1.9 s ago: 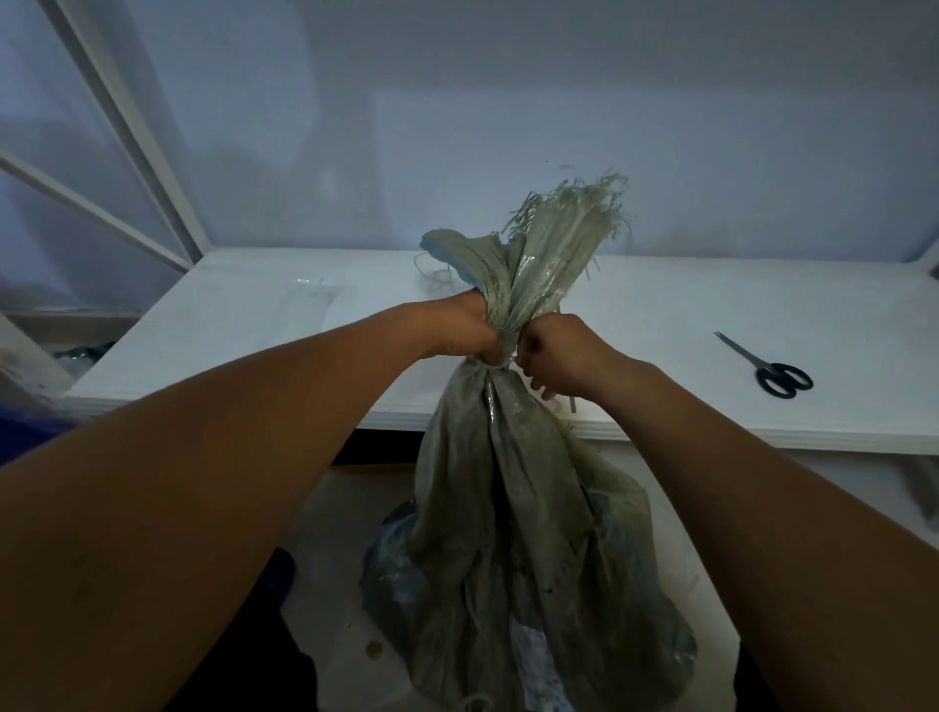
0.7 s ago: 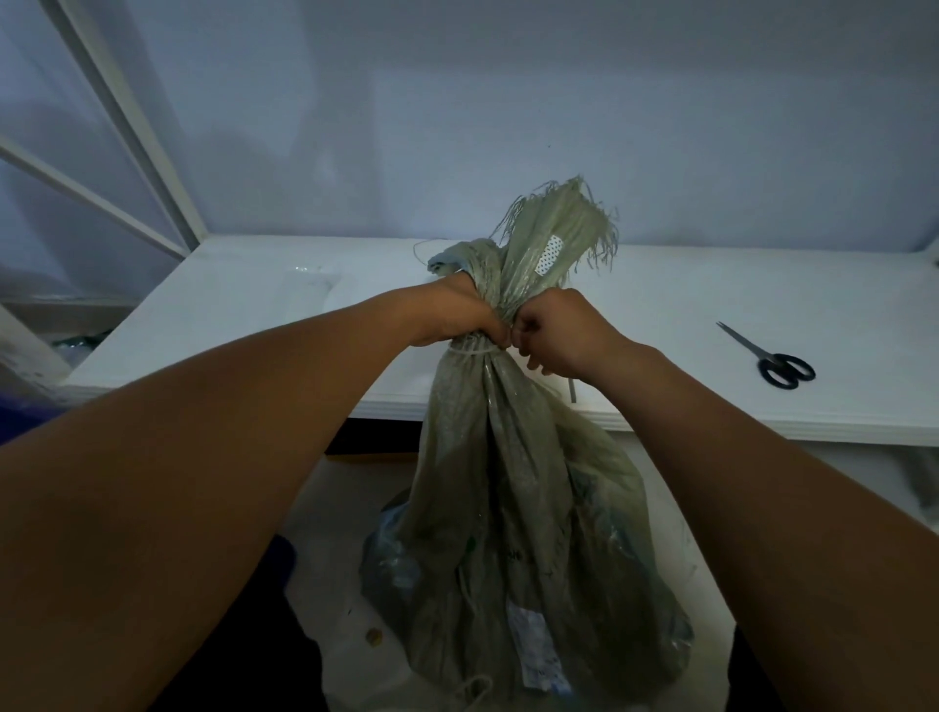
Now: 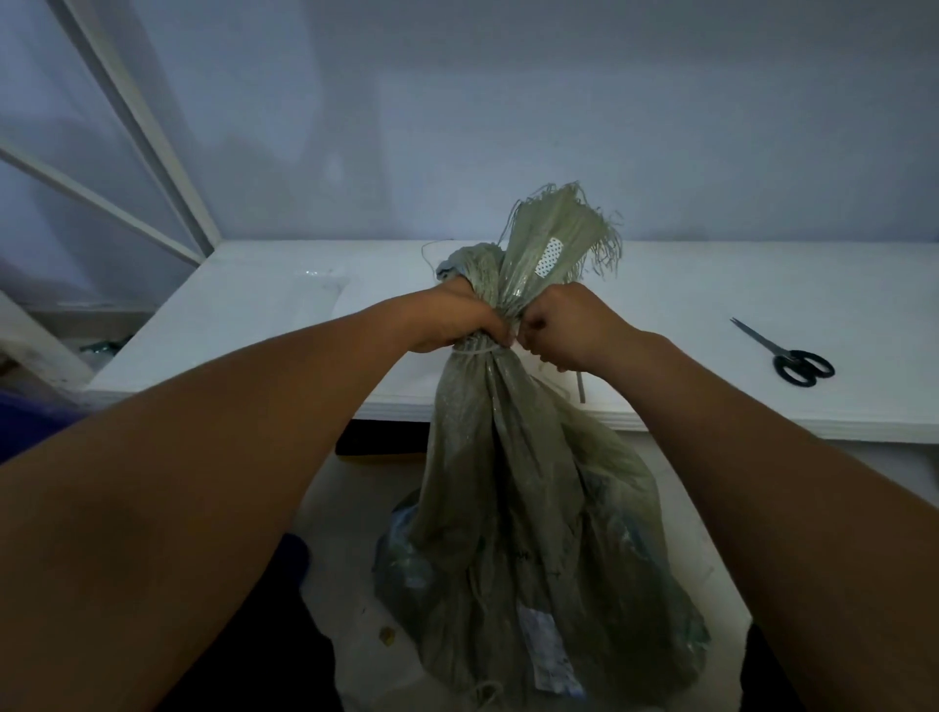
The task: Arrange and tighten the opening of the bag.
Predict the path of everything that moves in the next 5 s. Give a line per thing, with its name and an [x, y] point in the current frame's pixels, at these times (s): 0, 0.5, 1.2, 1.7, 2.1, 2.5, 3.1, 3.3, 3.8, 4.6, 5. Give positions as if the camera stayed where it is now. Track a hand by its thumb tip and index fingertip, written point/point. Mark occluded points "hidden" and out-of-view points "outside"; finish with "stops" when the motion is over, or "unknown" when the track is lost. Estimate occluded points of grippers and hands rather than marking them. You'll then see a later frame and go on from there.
green woven sack: [525, 499] [525, 497] [523, 498] [526, 506] [526, 512] [529, 505] [530, 501] [531, 504] [535, 491] [525, 473] [523, 482]
white zip tie: [487, 351] [489, 347] [485, 343] [490, 352] [484, 359] [489, 347] [505, 347] [509, 347] [518, 343] [503, 310] [505, 321]
left hand: [512, 349]/[516, 324] [507, 347]/[509, 320] [494, 341]/[493, 314] [503, 348]/[505, 322] [497, 358]/[505, 331] [484, 353]/[494, 325] [513, 342]/[522, 318] [516, 348]/[512, 346] [525, 344]/[542, 331] [527, 297]/[527, 294] [530, 310]/[527, 311]
right hand: [528, 329]/[529, 343] [555, 323]/[547, 338] [551, 329]/[547, 338] [529, 337]/[520, 350] [526, 342]/[519, 351] [526, 338]/[521, 349] [524, 331]/[532, 329] [527, 333]/[534, 332] [534, 339]/[531, 324] [522, 312]/[534, 336] [521, 324]/[536, 347]

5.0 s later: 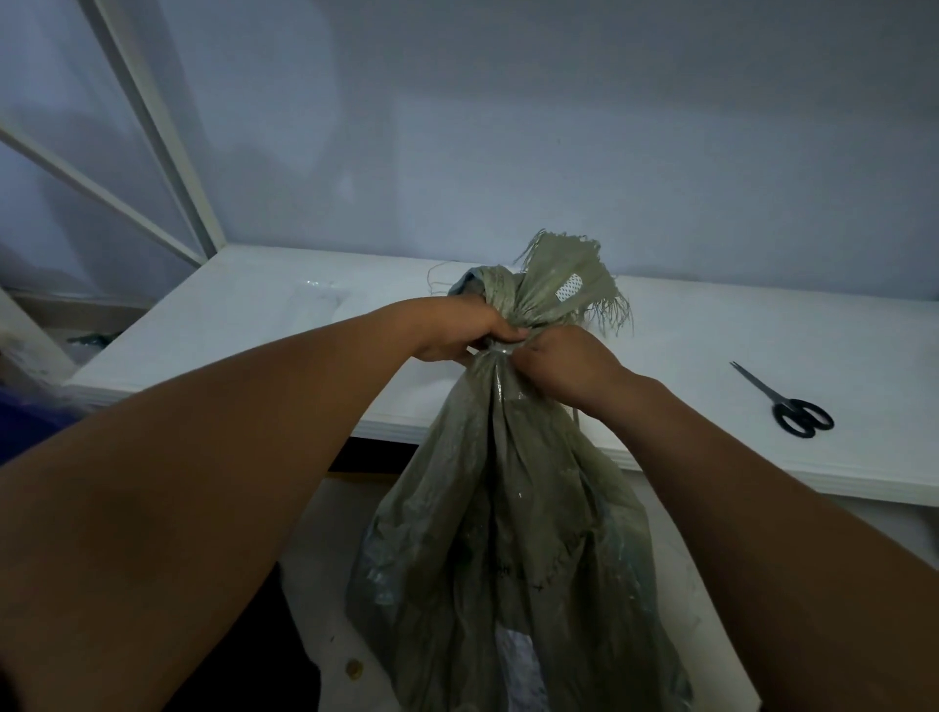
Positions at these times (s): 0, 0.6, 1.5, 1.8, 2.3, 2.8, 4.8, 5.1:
white zip tie: [503, 348] [491, 351] [495, 358] [495, 348] [516, 349] [518, 339] [514, 376] [514, 376]
left hand: [529, 338]/[527, 339] [523, 346]/[528, 345] [501, 357]/[513, 347] [503, 349]/[499, 339] [505, 353]/[502, 338] [535, 321]/[545, 323] [390, 263]/[382, 280] [531, 358]/[567, 312]
right hand: [520, 352]/[533, 377] [522, 361]/[537, 386] [506, 343]/[542, 367] [525, 344]/[528, 363] [556, 333]/[555, 347] [529, 354]/[520, 360] [559, 388]/[542, 396] [539, 379]/[523, 395]

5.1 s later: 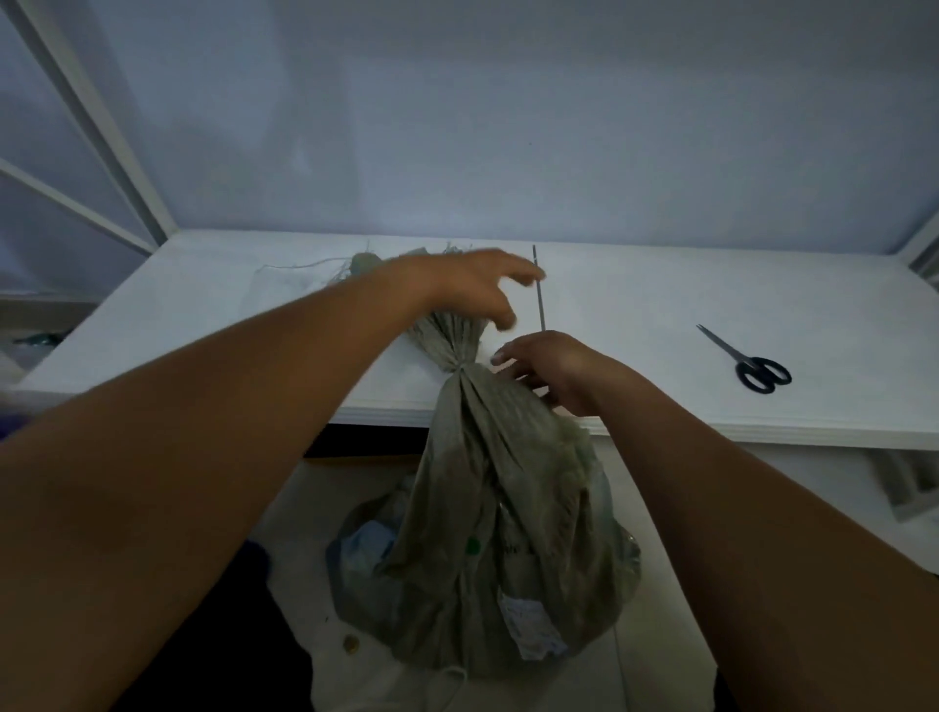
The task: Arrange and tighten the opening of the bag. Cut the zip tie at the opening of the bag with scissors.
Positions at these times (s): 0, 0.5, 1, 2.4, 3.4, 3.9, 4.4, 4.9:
green woven sack: [491, 502] [505, 502] [522, 492] [583, 475] [559, 481] [544, 478] [536, 479] [526, 475]
black-handled scissors: [747, 363] [747, 363] [747, 363] [748, 374] [670, 364] [667, 328] [660, 312] [623, 348]
white zip tie: [468, 366] [560, 323] [644, 299] [823, 364] [743, 329] [692, 311] [677, 322] [635, 302]
left hand: [503, 334]/[536, 285] [553, 367]/[507, 354] [583, 363]/[546, 334] [710, 395]/[676, 366] [615, 342]/[611, 293] [602, 337]/[554, 280] [581, 333]/[566, 285] [552, 319]/[518, 278]
right hand: [512, 354]/[498, 370] [547, 311]/[548, 328] [630, 295]/[623, 309] [768, 387]/[762, 388] [654, 368]/[650, 389] [648, 331]/[642, 349] [653, 316]/[650, 340] [609, 354]/[617, 378]

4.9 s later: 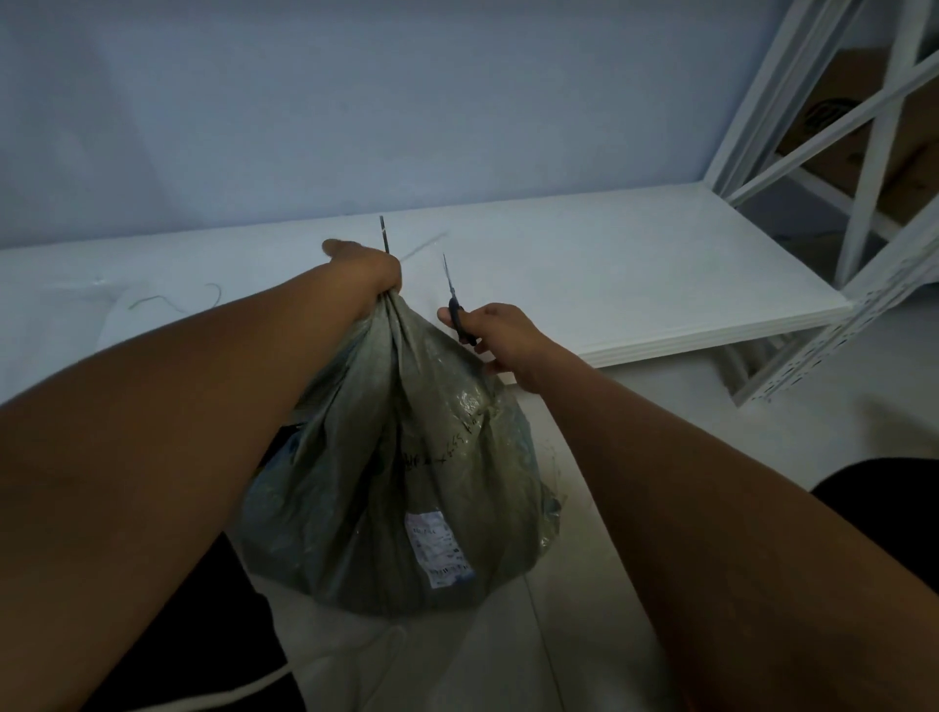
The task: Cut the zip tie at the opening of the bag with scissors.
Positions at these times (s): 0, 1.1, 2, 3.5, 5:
black-handled scissors: [455, 302] [461, 307] [423, 310] [421, 305] [427, 293]
white zip tie: [417, 250] [428, 281] [422, 290] hidden hidden
left hand: [389, 286]/[351, 250] [417, 311]/[404, 261] [409, 316]/[403, 262] [406, 304]/[395, 259] [407, 308]/[398, 262]
right hand: [442, 310]/[459, 333] [451, 319]/[455, 335] [408, 310]/[419, 343] [402, 304]/[416, 338] [414, 276]/[414, 326]

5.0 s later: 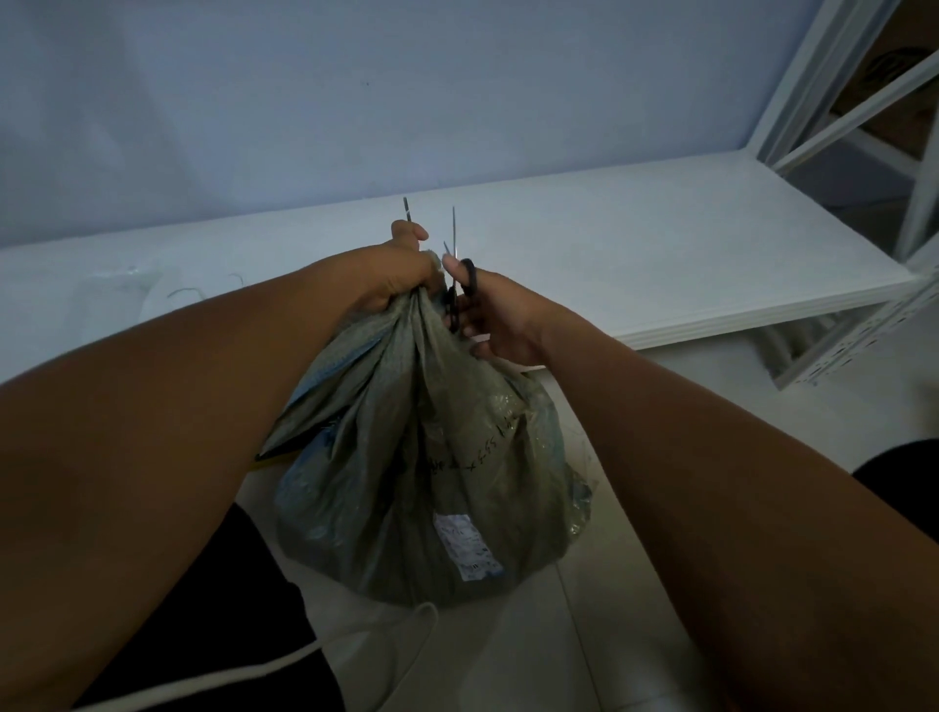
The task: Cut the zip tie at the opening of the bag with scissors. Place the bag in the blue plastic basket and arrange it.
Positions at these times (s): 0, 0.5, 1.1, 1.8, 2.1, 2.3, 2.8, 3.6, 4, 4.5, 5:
green woven sack: [428, 443] [435, 445] [439, 451] [432, 467] [418, 477] [406, 478] [383, 476] [353, 464] [368, 462] [344, 454] [346, 443]
black-handled scissors: [456, 275] [474, 278] [499, 284] [521, 280] stops
left hand: [435, 292]/[424, 243] [494, 260]/[480, 295] [474, 288]/[457, 301] [398, 348]/[398, 353] [362, 354]/[372, 364] [358, 353]/[349, 355] [291, 375]/[303, 338] [334, 349]/[326, 318] [332, 353]/[331, 340] [348, 264]/[345, 246] [311, 207]/[316, 223]
right hand: [442, 258]/[443, 309] [469, 292]/[495, 311] [498, 305]/[509, 311] [463, 298]/[454, 309] [439, 266]/[428, 251] [367, 302]/[363, 307] [338, 301]/[333, 306] [265, 269]/[274, 269] [243, 206]/[260, 215] [207, 124]/[233, 96] [215, 240]/[263, 245]

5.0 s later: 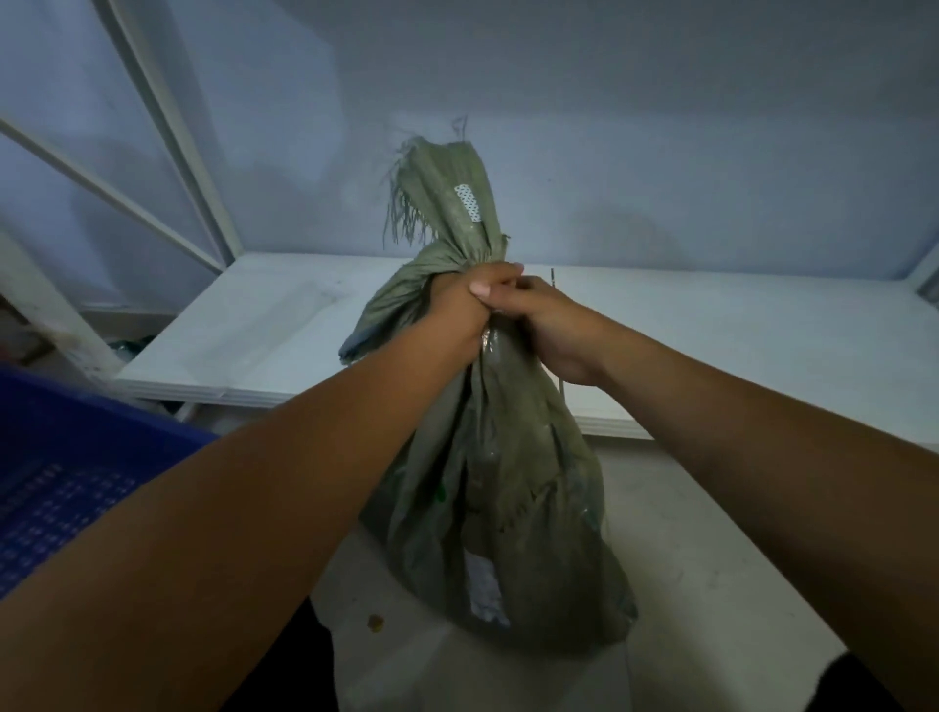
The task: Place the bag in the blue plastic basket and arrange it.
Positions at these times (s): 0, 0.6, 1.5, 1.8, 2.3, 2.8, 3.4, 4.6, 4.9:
green woven sack: [499, 448] [491, 473] [522, 483] [519, 471] [520, 456] [515, 462] [495, 442] [457, 446] [450, 447]
left hand: [522, 273]/[515, 283] [465, 221]/[461, 225] [284, 264]/[277, 288] [498, 360]/[511, 357] [523, 422]/[537, 380] [515, 429]/[540, 401] [469, 327]/[476, 322] [420, 290]/[405, 293] [403, 302]/[384, 304]
right hand: [468, 285]/[479, 292] [460, 350]/[481, 343] [522, 347]/[541, 349] [511, 319]/[514, 322] [524, 259]/[507, 264] [501, 253]/[505, 267] [527, 244]/[517, 276] [482, 237]/[464, 268] [463, 236]/[449, 269]

